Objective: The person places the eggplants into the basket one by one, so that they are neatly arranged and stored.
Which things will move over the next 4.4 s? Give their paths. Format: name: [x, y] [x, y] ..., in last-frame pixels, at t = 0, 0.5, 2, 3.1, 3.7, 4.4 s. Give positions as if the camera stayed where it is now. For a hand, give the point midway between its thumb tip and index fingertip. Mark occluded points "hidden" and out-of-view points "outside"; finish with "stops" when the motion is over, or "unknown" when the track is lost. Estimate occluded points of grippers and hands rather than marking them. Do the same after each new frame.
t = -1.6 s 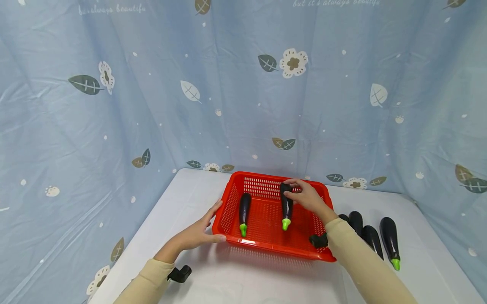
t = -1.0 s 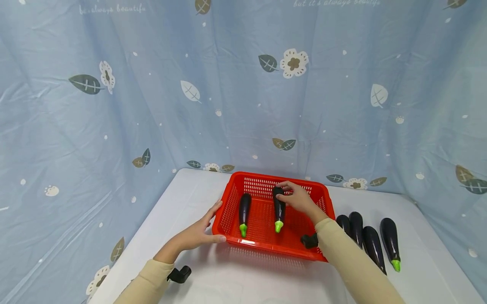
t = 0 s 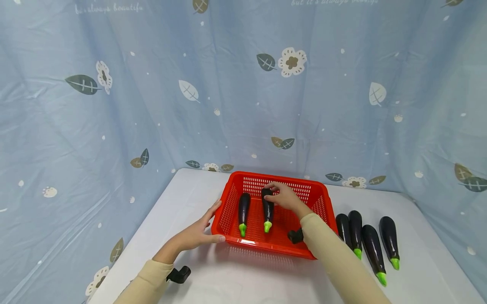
dark purple eggplant with green stem: [268, 209] [263, 211] [253, 212] stops
right hand: [263, 195] [258, 196] [252, 199] [261, 198] [266, 197] [273, 193]

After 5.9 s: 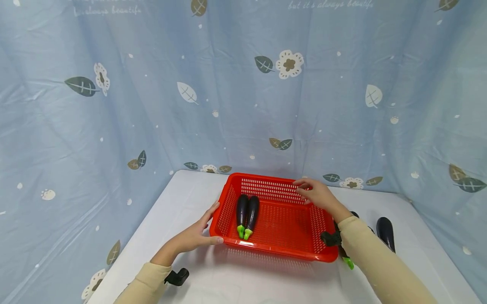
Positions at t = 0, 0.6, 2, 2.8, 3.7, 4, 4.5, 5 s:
right hand: [295, 188] [304, 187] [329, 194] [342, 202] [367, 210] [374, 212] [386, 219] [387, 226]

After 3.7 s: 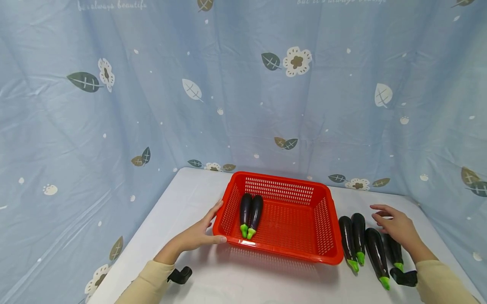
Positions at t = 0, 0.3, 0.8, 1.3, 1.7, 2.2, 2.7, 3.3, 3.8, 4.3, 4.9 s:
dark purple eggplant with green stem: [394, 248] [394, 248] [394, 248] [394, 248] [393, 247] [393, 246] [393, 244] [387, 239] [379, 239] [372, 236] [361, 228]
right hand: [374, 212] [381, 215] [393, 221] [393, 229] [393, 231] [394, 230] [394, 225] [387, 217] [378, 215] [371, 215] [361, 211]

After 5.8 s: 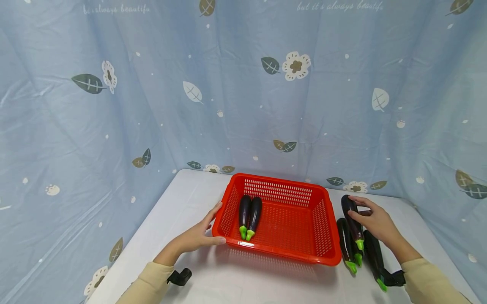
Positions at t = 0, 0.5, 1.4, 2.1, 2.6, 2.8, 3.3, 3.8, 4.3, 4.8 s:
dark purple eggplant with green stem: [352, 220] [346, 214] [329, 206] [317, 203] [307, 201] [303, 202] [294, 205] [288, 208] [281, 212] [276, 214]
right hand: [350, 206] [343, 199] [326, 191] [313, 189] [303, 187] [298, 188] [290, 192] [283, 195] [275, 200] [270, 202]

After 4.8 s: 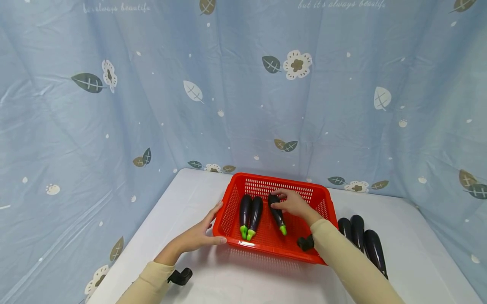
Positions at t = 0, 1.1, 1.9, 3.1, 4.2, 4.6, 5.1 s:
dark purple eggplant with green stem: [277, 214] [268, 219] stops
right hand: [271, 202] [266, 206] [274, 203] [292, 194] [305, 190] [315, 191] [324, 191]

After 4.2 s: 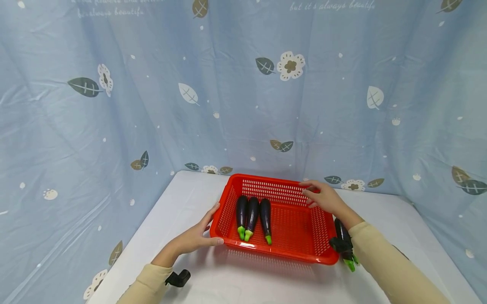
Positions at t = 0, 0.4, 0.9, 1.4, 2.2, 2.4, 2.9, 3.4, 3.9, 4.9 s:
right hand: [301, 189] [311, 190] [320, 190] [329, 192] [343, 201] [346, 204] [357, 212] [364, 218] [369, 226] [373, 234]

